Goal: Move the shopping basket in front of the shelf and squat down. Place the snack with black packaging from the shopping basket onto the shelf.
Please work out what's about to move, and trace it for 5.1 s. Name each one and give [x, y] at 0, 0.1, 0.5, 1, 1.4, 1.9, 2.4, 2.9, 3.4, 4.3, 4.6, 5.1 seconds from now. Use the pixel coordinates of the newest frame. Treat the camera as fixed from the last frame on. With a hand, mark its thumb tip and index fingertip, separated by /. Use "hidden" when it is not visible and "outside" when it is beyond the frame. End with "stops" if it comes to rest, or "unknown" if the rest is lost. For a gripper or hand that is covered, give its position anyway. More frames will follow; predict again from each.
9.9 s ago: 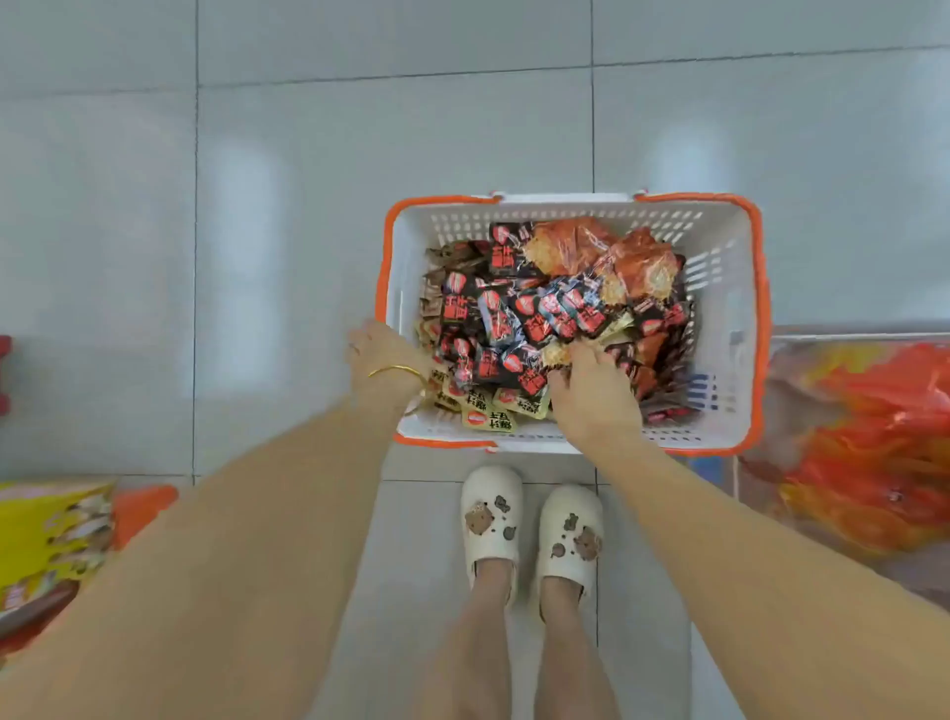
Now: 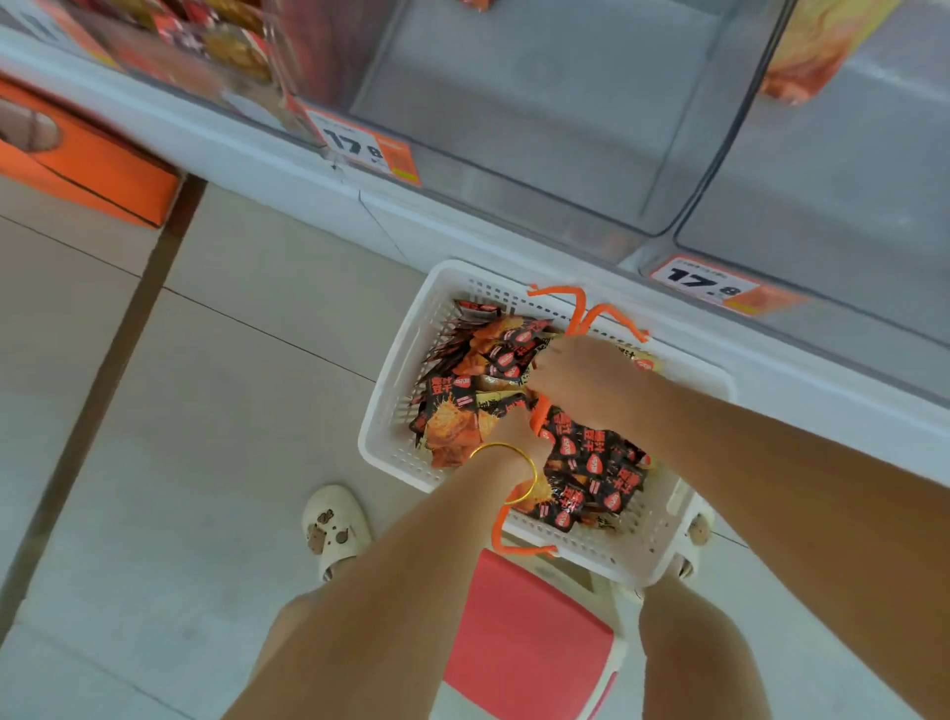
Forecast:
clear plastic shelf bin: [534, 119] [534, 119] [534, 119] [534, 119] [534, 119] [534, 119] [534, 119] [534, 119] [534, 119] [506, 109] [494, 158] [480, 183]
clear plastic shelf bin: [839, 200] [839, 200] [839, 200] [839, 200] [839, 200] [839, 200] [839, 200] [839, 200] [839, 200] [946, 187] [949, 223] [942, 204]
left hand: [544, 439]/[538, 428] [534, 433]/[524, 403] [535, 355]/[525, 369] [555, 303]/[554, 314] [564, 370]/[563, 327] [433, 356]/[436, 306] [483, 369]/[487, 323] [481, 366]/[481, 327] [587, 309]/[613, 235] [579, 213]/[637, 194] [568, 262]/[632, 238] [560, 282]/[607, 259]

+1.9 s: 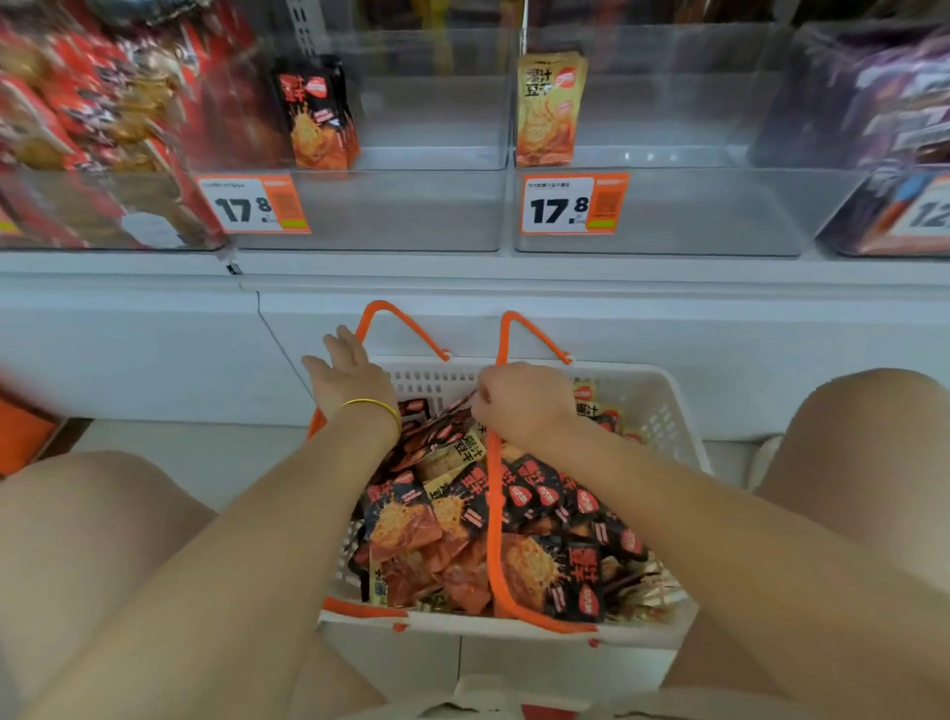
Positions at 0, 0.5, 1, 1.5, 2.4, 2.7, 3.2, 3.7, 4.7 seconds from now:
clear plastic shelf bin: [371, 148] [371, 148] [371, 148] [371, 148] [363, 137] [361, 156] [355, 182] stops
clear plastic shelf bin: [675, 148] [675, 148] [675, 148] [675, 148] [679, 165] [701, 188] [693, 195] [706, 191] [706, 191]
black and orange snack packet: hidden hidden hidden hidden hidden hidden [527, 435] [543, 452] [402, 232]
left hand: [355, 402]/[348, 352] [417, 414]/[407, 366] [411, 399]/[401, 362] [477, 240]/[474, 189] [438, 171]/[476, 154] [443, 196]/[484, 170] [445, 227]/[474, 194] [487, 354]/[509, 339] [388, 211]/[373, 209]
right hand: [482, 390]/[491, 401] [735, 467]/[714, 461] [590, 388]/[571, 375] [592, 257]/[572, 234] [549, 154]/[559, 158] [562, 186]/[571, 190] [558, 220]/[564, 204] [545, 423]/[566, 407] [399, 244]/[401, 227]

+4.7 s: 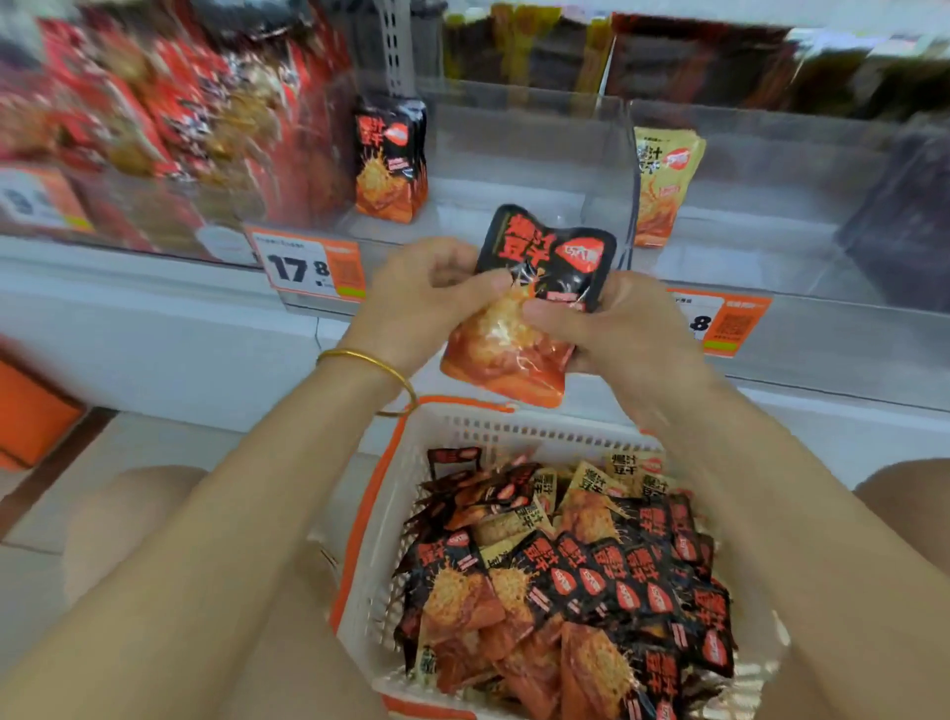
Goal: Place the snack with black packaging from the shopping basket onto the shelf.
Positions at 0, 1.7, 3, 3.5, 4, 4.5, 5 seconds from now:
black and orange snack packet: [527, 304] [373, 154] [384, 162] [384, 162] hidden hidden hidden
black and orange snack packet: hidden hidden [551, 479] [482, 219] [382, 176] stops
left hand: [504, 274]/[492, 271] [393, 210]/[387, 221] [556, 464]/[547, 438] [423, 183]/[413, 181] [384, 203]/[375, 216] [380, 220]/[376, 238] [412, 213]/[412, 217]
right hand: [517, 314]/[525, 298] [401, 175]/[413, 159] [554, 441]/[562, 433] [475, 236]/[480, 206] [383, 190]/[401, 175] [364, 195]/[409, 187] [431, 184]/[461, 153]

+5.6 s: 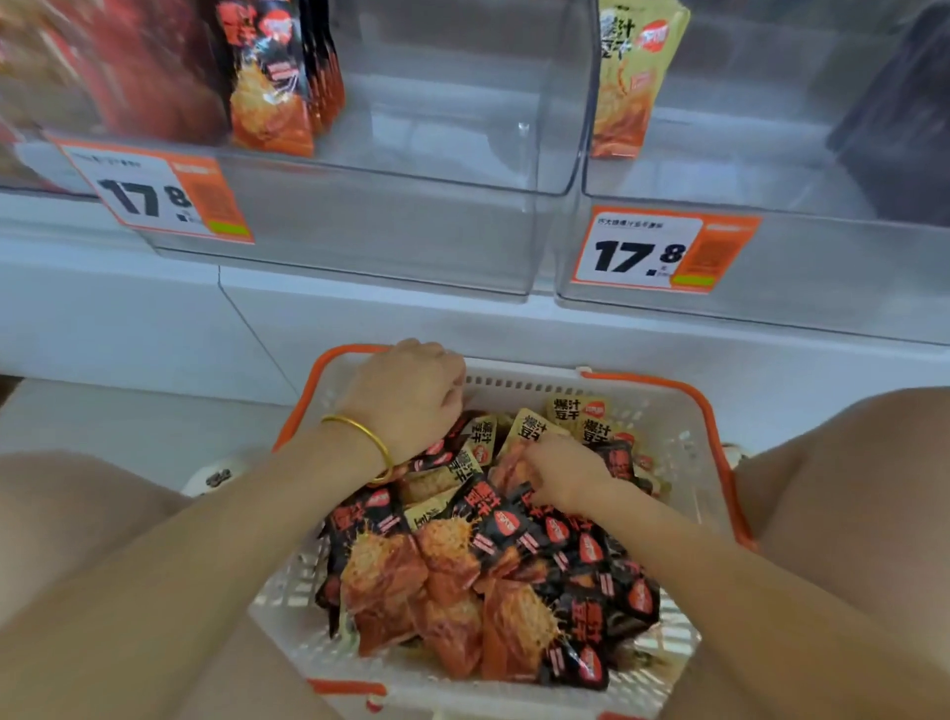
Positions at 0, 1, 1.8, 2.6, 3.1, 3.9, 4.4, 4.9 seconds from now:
black and orange snack packet: [534, 490] [445, 357] [262, 57] [246, 42] [257, 61] [257, 61] [257, 61] hidden
black and orange snack packet: hidden hidden hidden hidden [546, 482] [538, 466] [398, 243] [267, 68]
left hand: [462, 373]/[466, 369] [447, 343]/[439, 322] [231, 104]/[243, 125] [223, 85]/[232, 114] [448, 351]/[447, 355] [533, 464]/[537, 422] [369, 204]/[363, 221] [244, 105]/[248, 122]
right hand: [532, 497]/[526, 474] [450, 362]/[449, 324] [269, 81]/[295, 66] [254, 57]/[291, 56] [542, 492]/[547, 460] [548, 413]/[549, 404] [386, 304]/[400, 242] [275, 102]/[283, 78]

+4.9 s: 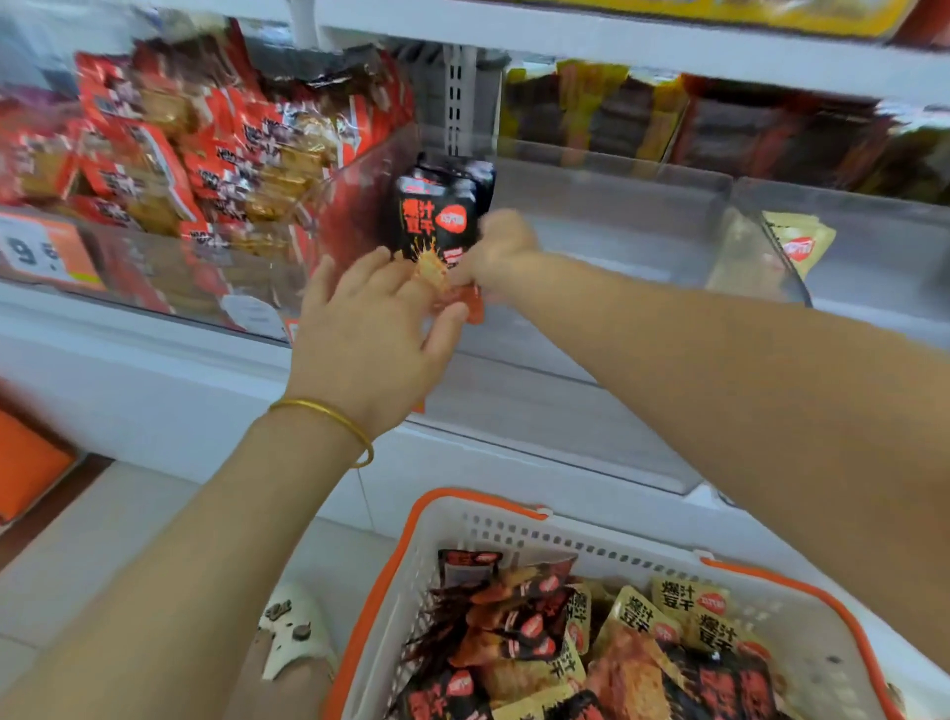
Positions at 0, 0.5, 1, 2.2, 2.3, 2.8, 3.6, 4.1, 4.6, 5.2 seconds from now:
black and orange snack packet: hidden hidden hidden [647, 677] [649, 658] [614, 308] [423, 242] [424, 244] [449, 262] [449, 262]
black and orange snack packet: hidden hidden hidden hidden hidden hidden hidden hidden [689, 704] [666, 671]
left hand: [460, 308]/[434, 303] [458, 311]/[438, 310] [468, 311]/[450, 301] [658, 651]/[683, 581] [633, 606]/[643, 577] [457, 303]/[475, 298] [435, 315]/[437, 315] [441, 304]/[440, 308] [630, 568]/[621, 566] [665, 639]/[659, 579]
right hand: [442, 274]/[455, 258] [422, 263]/[450, 261] [456, 240]/[483, 214] [661, 655]/[657, 616] [670, 620]/[674, 589] [623, 324]/[623, 305] [427, 256]/[449, 250] [443, 236]/[474, 235] [680, 662]/[682, 639] [682, 651]/[670, 618]

